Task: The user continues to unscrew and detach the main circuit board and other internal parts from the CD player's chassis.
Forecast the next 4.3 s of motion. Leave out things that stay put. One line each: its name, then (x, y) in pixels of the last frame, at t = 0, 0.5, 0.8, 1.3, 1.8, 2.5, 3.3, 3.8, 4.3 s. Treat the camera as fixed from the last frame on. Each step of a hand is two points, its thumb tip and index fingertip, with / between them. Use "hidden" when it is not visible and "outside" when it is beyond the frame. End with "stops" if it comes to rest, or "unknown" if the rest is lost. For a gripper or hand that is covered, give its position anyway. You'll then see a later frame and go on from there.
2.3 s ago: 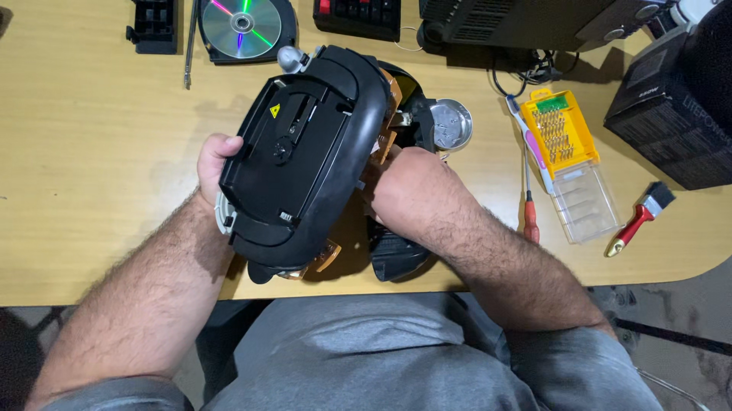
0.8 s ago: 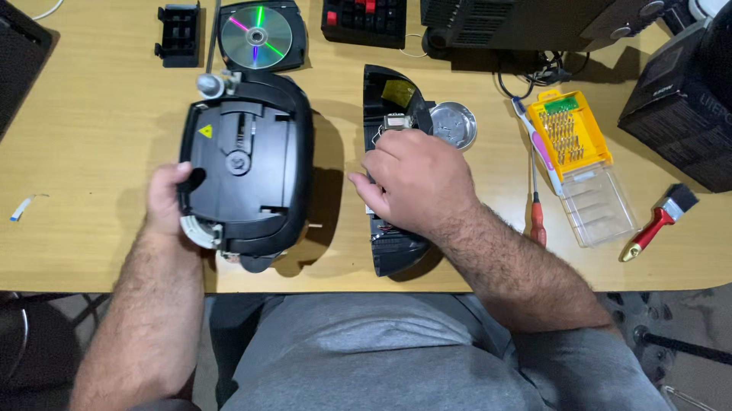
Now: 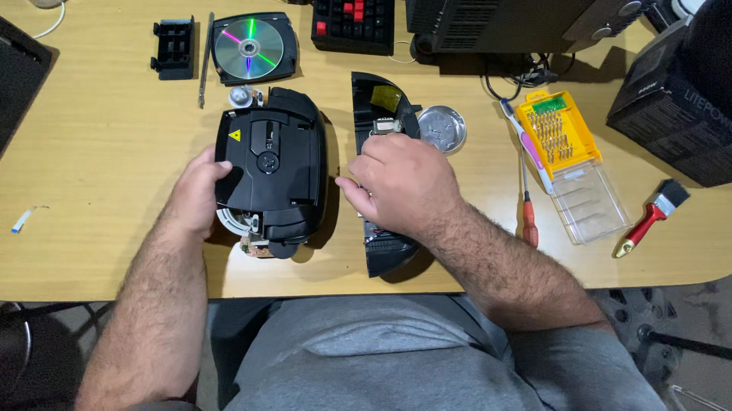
black plastic CD player housing: (389, 177) (388, 177) (388, 175) (393, 173) (392, 173) (402, 183) (45, 139) (77, 151) (79, 146)
short orange screwdriver: hidden hidden (396, 157) (467, 154) (450, 152) (474, 138) (481, 140) hidden hidden
left hand: (233, 170)/(243, 155) (233, 175)/(233, 157) (365, 293)/(362, 227) (390, 285)/(389, 258) (394, 277)/(397, 258) (374, 288)/(374, 265) outside (30, 241)/(39, 178) (28, 228)/(33, 178)
right hand: (346, 181)/(365, 181) (349, 177)/(363, 172) (363, 151)/(375, 143) (434, 142)/(439, 138) (419, 153)/(426, 135) (443, 129)/(448, 113) (455, 128)/(452, 117) (325, 275)/(340, 261) (323, 264)/(337, 262)

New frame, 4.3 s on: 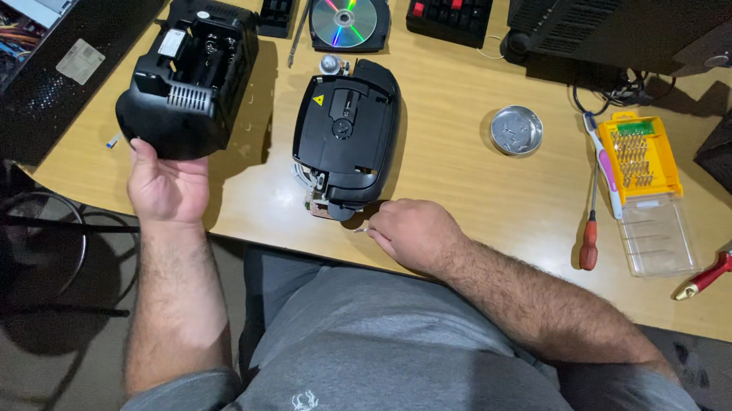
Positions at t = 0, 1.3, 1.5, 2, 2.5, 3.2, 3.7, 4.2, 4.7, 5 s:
black CD mechanism with green circuit board: (345, 137) (345, 137) (345, 137) (345, 137) (345, 137) (344, 137) (343, 137) (388, 164) (421, 184) (432, 204)
short orange screwdriver: hidden hidden hidden (544, 128) (554, 141) (544, 132) (502, 145) (488, 150) (513, 151) hidden
round metal screw dish: (516, 130) (516, 130) (516, 130) (516, 130) (518, 128) (522, 107) stops
curved black carry handle: (391, 142) (391, 142) (391, 142) (391, 142) (391, 142) (389, 143) (390, 145) (431, 178) (462, 197) (475, 215)
small silver knob: (329, 65) (329, 65) (329, 65) (329, 65) (329, 65) (331, 65) (330, 65) (388, 87) (414, 108) (421, 129)
tiny metal screw: (363, 229) (381, 220) (402, 209) hidden hidden hidden hidden hidden hidden hidden
left hand: (137, 144)/(144, 103) (174, 142)/(125, 125) (180, 145)/(121, 127) (285, 173)/(261, 137) (297, 157)/(286, 124) (309, 167)/(292, 117) (303, 140)/(306, 143) (351, 158)/(355, 163) (377, 188)/(373, 192) (392, 212)/(384, 211)
right hand: (373, 239)/(385, 240) (389, 225)/(402, 229) (406, 208)/(408, 210) (530, 129)/(529, 127) (523, 157)/(531, 144) (526, 139)/(530, 135) (483, 158)/(485, 143) (486, 163)/(482, 153) (510, 161)/(504, 152) (483, 153)/(475, 134)

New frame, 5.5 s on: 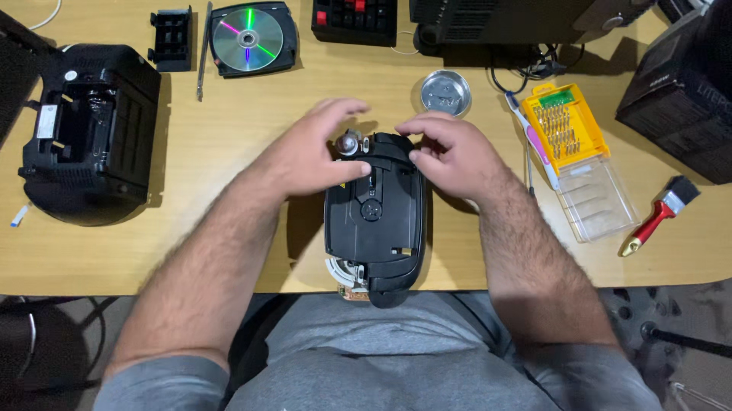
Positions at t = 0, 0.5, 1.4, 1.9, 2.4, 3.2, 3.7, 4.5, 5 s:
curved black carry handle: (421, 217) (426, 221) (427, 220) (434, 221) (437, 221) (438, 223) (440, 229) (412, 224) (419, 225)
small silver knob: (348, 144) (349, 146) (349, 147) (348, 146) (349, 148) (351, 151) (357, 158) stops
left hand: (361, 180)/(363, 115) (364, 168)/(376, 139) (362, 169)/(373, 142) (362, 168)/(374, 141) (364, 170)/(376, 142) (365, 174)/(373, 152) stops
right hand: (416, 160)/(401, 136) (419, 180)/(398, 138) (421, 181)/(407, 140) (414, 185)/(407, 135) (397, 153)/(382, 133) (392, 150)/(381, 141) (396, 155)/(392, 151) (399, 165)/(389, 140) (396, 159)/(390, 136)

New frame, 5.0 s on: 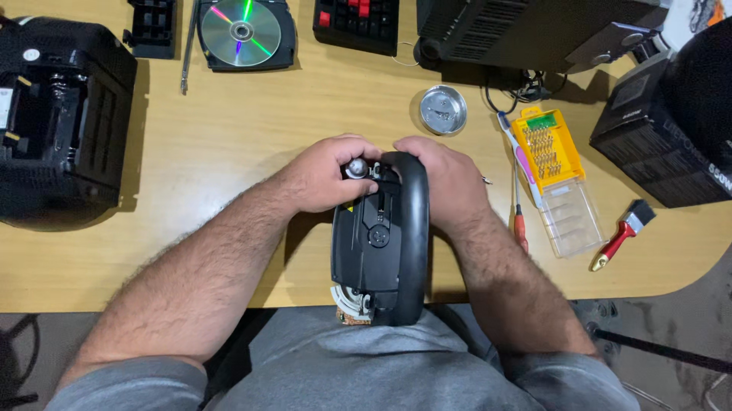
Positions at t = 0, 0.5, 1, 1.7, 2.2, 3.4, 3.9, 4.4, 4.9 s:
curved black carry handle: (414, 237) (410, 261) (398, 106) (389, 98) (392, 110) (584, 147) (655, 137) (637, 140) (636, 146)
left hand: (374, 193)/(381, 167) (374, 184)/(382, 157) (356, 144)/(377, 132) (297, 112)/(315, 115) (304, 119)/(315, 136) (337, 161)/(371, 126) (327, 134)/(353, 124) (339, 139)/(358, 128) (348, 138)/(358, 128)
right hand: (401, 174)/(396, 150) (387, 195)/(383, 178) (464, 135)/(466, 132) (456, 139)/(457, 122) (474, 145)/(451, 129) (631, 215)/(629, 197) (654, 192)/(661, 184) (635, 190)/(640, 186) (647, 230)/(623, 247)

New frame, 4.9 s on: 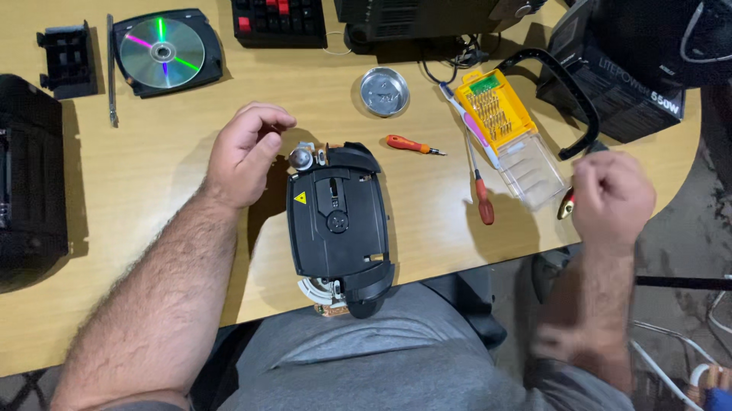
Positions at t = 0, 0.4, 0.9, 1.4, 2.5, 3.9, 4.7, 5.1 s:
black CD mechanism with green circuit board: (340, 228) (339, 227) (341, 225) (342, 215) (347, 209) stops
small silver knob: (301, 158) (300, 159) (300, 157) (294, 153) (286, 153) (430, 93) (415, 103) (415, 103)
left hand: (279, 137)/(291, 125) (316, 193)/(318, 137) (304, 225)/(316, 141) (289, 234)/(309, 140) (294, 164)/(298, 150) (288, 141)/(288, 113) (290, 239)/(315, 133) (300, 222)/(321, 135)
right hand: (595, 168)/(576, 189) (485, 319)/(487, 312) (374, 315)/(384, 244) (381, 292)/(384, 240) (321, 187)/(316, 152) (431, 107)/(435, 96) (379, 150)/(377, 142) (365, 160)/(362, 144)

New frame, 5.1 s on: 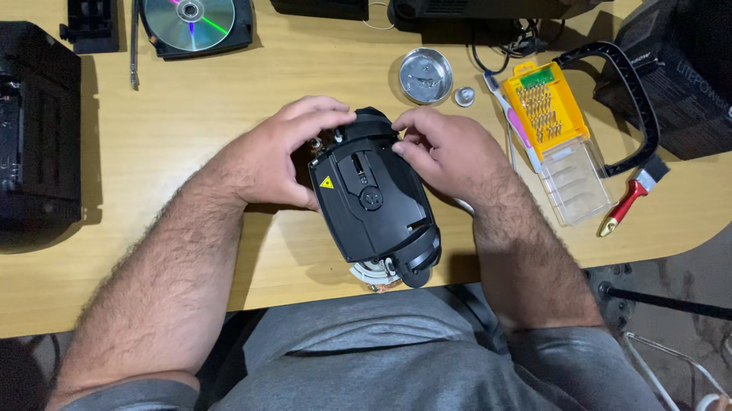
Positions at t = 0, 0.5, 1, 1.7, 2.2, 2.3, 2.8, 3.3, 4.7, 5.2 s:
black CD mechanism with green circuit board: (373, 200) (375, 200) (357, 199) (396, 134) (338, 152) (337, 165) (329, 229) (328, 237) (343, 222) (342, 223)
left hand: (323, 214)/(356, 123) (332, 207)/(361, 135) (332, 162)/(332, 110) (313, 126)/(331, 147) (301, 131)/(316, 116) (296, 131)/(310, 118) (327, 180)/(340, 188) (330, 187)/(338, 197) (328, 194)/(336, 187) (324, 185)/(337, 170)
right hand: (399, 154)/(397, 135) (396, 152)/(394, 132) (418, 141)/(394, 130) (406, 177)/(407, 160) (396, 179)/(384, 171) (413, 203)/(408, 179) (445, 271)/(385, 151) (428, 279)/(383, 164) (432, 269)/(405, 164) (483, 213)/(471, 136)

